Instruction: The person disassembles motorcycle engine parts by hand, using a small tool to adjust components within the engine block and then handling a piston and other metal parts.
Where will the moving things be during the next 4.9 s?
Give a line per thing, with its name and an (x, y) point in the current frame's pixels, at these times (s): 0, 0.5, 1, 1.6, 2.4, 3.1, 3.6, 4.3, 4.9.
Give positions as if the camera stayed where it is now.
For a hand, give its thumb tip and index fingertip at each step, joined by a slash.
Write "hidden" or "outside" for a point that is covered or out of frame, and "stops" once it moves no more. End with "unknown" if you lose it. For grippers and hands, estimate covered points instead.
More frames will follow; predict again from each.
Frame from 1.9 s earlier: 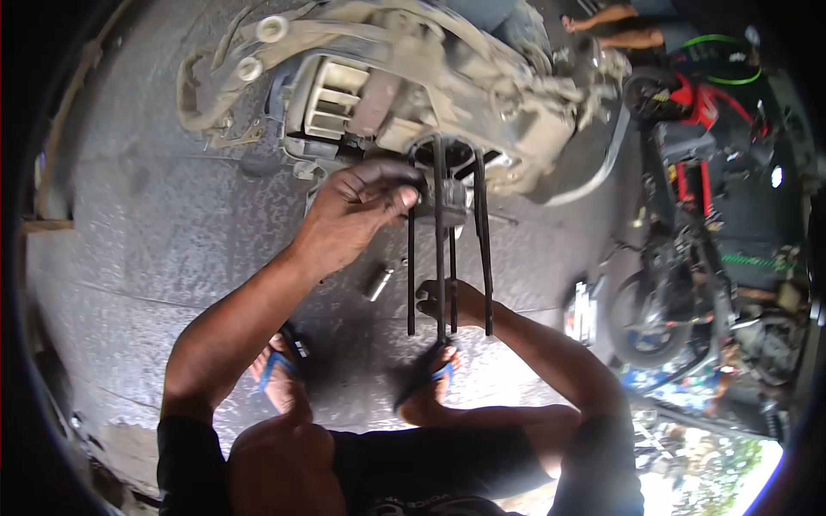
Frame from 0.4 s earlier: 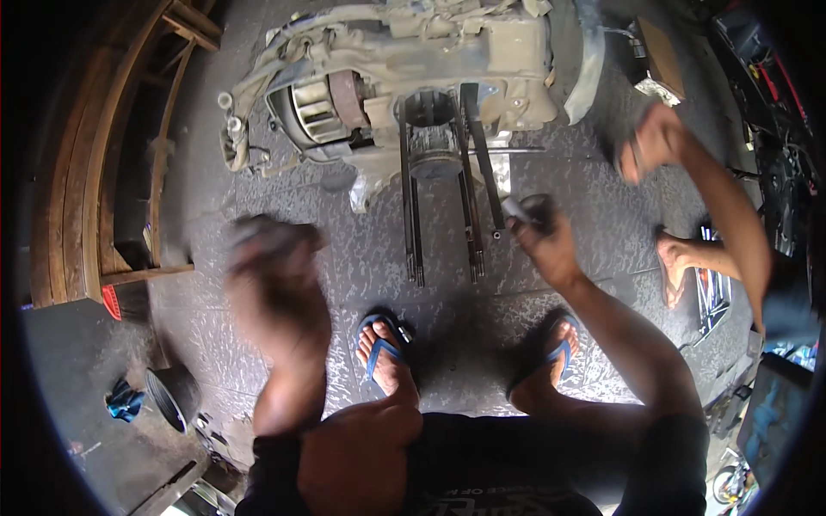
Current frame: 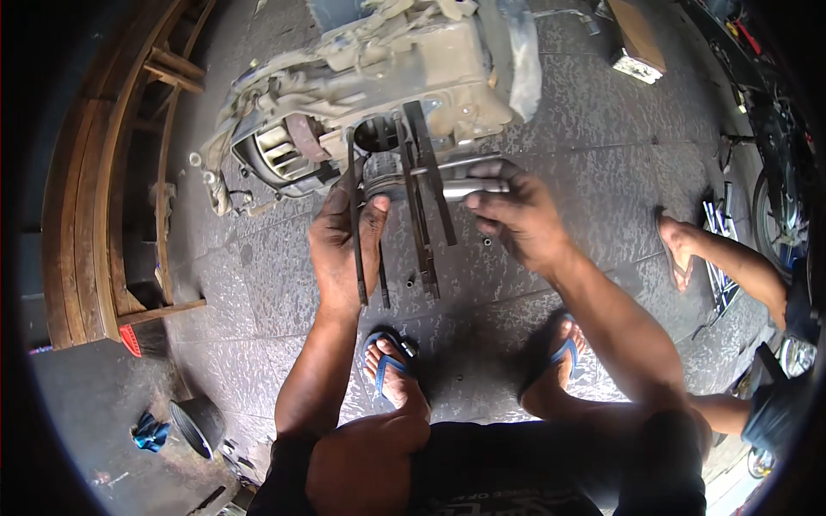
long chrome socket: (467, 188) (458, 177) (459, 175) (461, 177) (454, 177) (529, 157) (503, 156) (457, 159) (453, 160)
left hand: (384, 196)/(367, 166) (379, 197)/(364, 172) (393, 194)/(375, 162) (386, 193)/(366, 160) (382, 196)/(366, 161) (405, 194)/(373, 154) (433, 184)/(404, 159) (423, 186)/(389, 156) (419, 202)/(401, 158)
right hand: (472, 201)/(472, 173) (449, 193)/(459, 155) (450, 191)/(462, 158) (447, 191)/(459, 158) (445, 191)/(455, 158) (536, 164)/(538, 137) (514, 159)/(518, 135) (453, 166)/(458, 142) (449, 170)/(451, 148)

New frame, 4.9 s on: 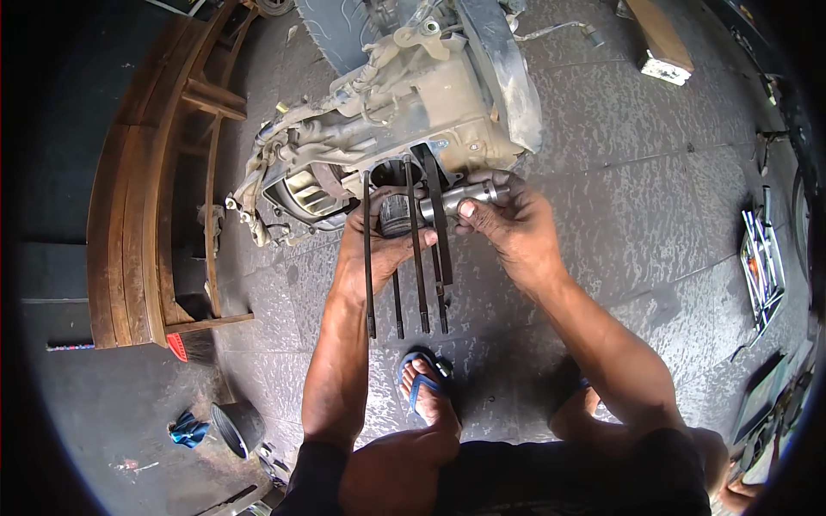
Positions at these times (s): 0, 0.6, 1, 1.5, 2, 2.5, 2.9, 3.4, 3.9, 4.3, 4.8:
grey engine piston: (396, 217) (393, 212) (394, 206) (395, 206) (367, 220) hidden hidden hidden hidden hidden hidden
small steel spacer nut: hidden hidden hidden hidden (512, 198) (486, 196) (481, 201) (489, 195) (486, 194) (490, 193) (493, 194)
left hand: (438, 237)/(420, 194) (431, 224)/(413, 200) (434, 217)/(421, 201) (436, 216)/(422, 201) (414, 226)/(397, 202) unknown
right hand: (464, 205)/(468, 182) (459, 211)/(458, 184) (474, 223)/(470, 202) (445, 321)/(445, 302) (520, 210)/(515, 199) (486, 212)/(481, 184) (479, 223)/(473, 192) (484, 212)/(472, 190) (481, 215)/(474, 188) (480, 219)/(474, 192) (517, 222)/(508, 206)

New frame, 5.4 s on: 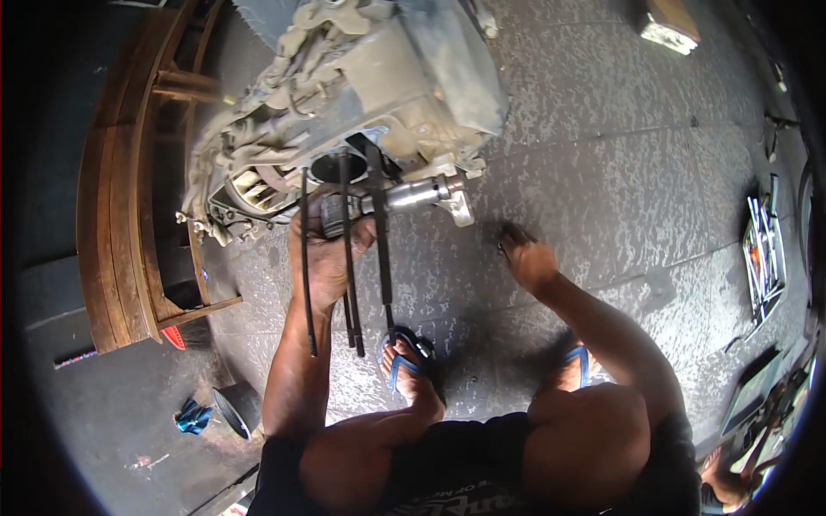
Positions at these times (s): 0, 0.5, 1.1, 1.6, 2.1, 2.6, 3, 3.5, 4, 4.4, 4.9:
small steel nut: (501, 246) (498, 231) (492, 199) (465, 187) (478, 183) (482, 181) (471, 178) (476, 177) (474, 181) (460, 184) (510, 154)
left hand: (385, 224)/(361, 197) (390, 223)/(366, 207) (384, 225)/(362, 202) (388, 227)/(361, 195) (356, 244)/(339, 226) (353, 245)/(341, 234) (350, 246)/(339, 234) (348, 247)/(339, 237) (351, 248)/(340, 236) (346, 250)/(334, 238) (407, 324)/(398, 313)
right hand: (506, 253)/(502, 235) (516, 254)/(507, 233) (490, 210)/(488, 195) (474, 198)/(467, 173) (483, 194)/(479, 174) (475, 183)/(483, 179) (463, 166)/(480, 190) (463, 162)/(488, 207) (466, 185)/(484, 209) (459, 199)/(467, 172) (519, 224)/(527, 231)

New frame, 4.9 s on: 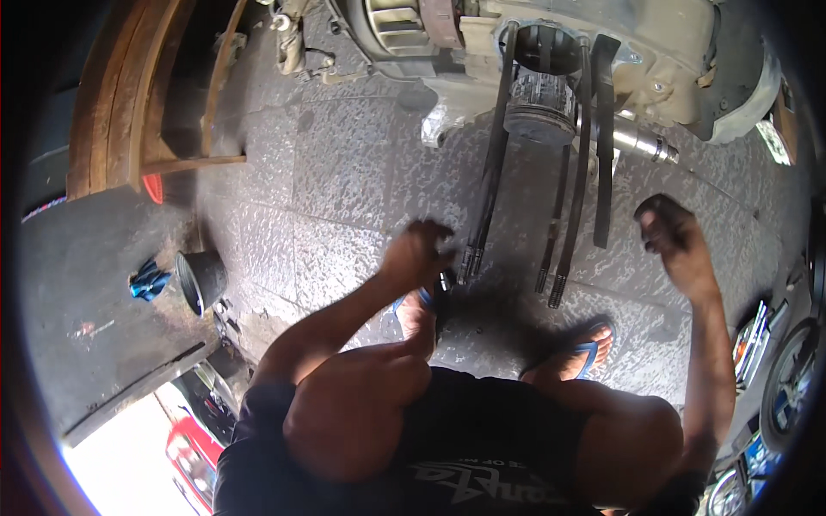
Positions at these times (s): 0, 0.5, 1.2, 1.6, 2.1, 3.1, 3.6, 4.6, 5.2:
short chrome socket: (445, 279) (473, 255) hidden hidden hidden hidden hidden hidden hidden
left hand: (460, 247)/(453, 231) (478, 261)/(481, 253) (313, 349)/(291, 347) unknown
right hand: (649, 217)/(644, 225) (486, 283)/(493, 250) outside outside outside unknown

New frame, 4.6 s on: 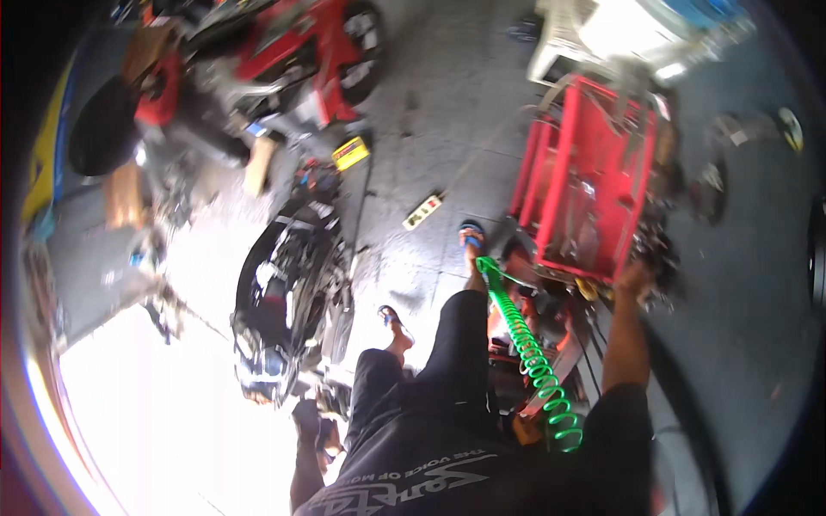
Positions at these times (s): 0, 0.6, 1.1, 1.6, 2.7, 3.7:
metal wrench: hidden hidden (253, 377) (260, 380) hidden (294, 201)
left hand: (314, 406)/(316, 406) (340, 410)/(345, 414) (346, 444)/(352, 442) (311, 463)/(314, 459) (222, 380)/(220, 365) (195, 295)/(195, 293)
right hand: (632, 265)/(637, 262) (604, 220)/(609, 218) (263, 380)/(255, 370) (261, 384)/(261, 378) (272, 401)/(279, 406) (289, 199)/(302, 199)

